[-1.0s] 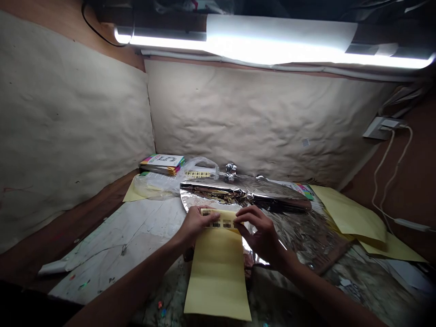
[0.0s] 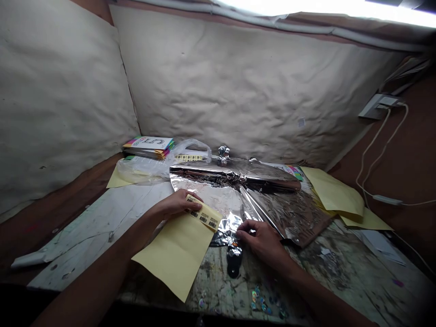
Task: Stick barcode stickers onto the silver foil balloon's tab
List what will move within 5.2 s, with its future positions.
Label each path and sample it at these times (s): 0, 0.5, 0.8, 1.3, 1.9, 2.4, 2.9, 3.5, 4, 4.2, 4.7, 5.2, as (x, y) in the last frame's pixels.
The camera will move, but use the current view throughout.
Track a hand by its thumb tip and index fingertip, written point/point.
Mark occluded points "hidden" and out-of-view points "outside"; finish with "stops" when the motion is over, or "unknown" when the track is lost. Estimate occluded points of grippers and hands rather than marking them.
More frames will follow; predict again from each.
yellow barcode sticker sheet: (179, 247) (179, 247) (174, 261) (175, 276) (175, 276) (177, 278) (180, 280) (188, 276) (207, 254) (202, 255) (215, 233) (210, 241)
silver foil balloon: (237, 205) (237, 205) (237, 205) (237, 205) (237, 205) (238, 205) (239, 203) (235, 183) (226, 161) (226, 166) (233, 167) (233, 167)
left hand: (203, 207)/(204, 204) (204, 209)/(203, 205) (202, 216)/(207, 209) (206, 246)/(215, 238) (207, 245)/(214, 237) (213, 254)/(225, 240) (216, 256)/(231, 231) (215, 273)/(229, 223) (211, 274)/(227, 223) (218, 245)/(225, 208) (211, 193)/(212, 195) (215, 202)/(209, 212)
right hand: (238, 231)/(238, 234) (237, 232)/(238, 228) (249, 241)/(239, 236) (243, 242)/(234, 242) (247, 242)/(238, 243) (245, 227)/(240, 230) (242, 217)/(238, 220) (240, 168)/(240, 169) (227, 149)/(230, 147) (222, 156)/(224, 155) (227, 202)/(226, 197) (220, 198)/(217, 197)

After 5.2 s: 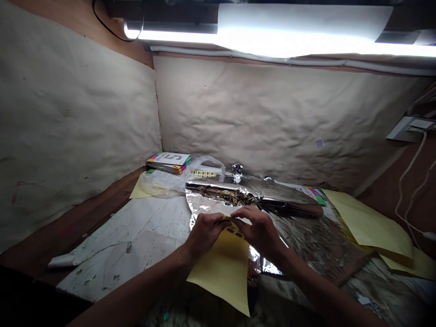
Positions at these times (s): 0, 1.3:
yellow barcode sticker sheet: (223, 265) (204, 264)
small barcode sticker: (232, 221) (248, 237)
right hand: (235, 219)/(232, 217) (255, 242)/(256, 246)

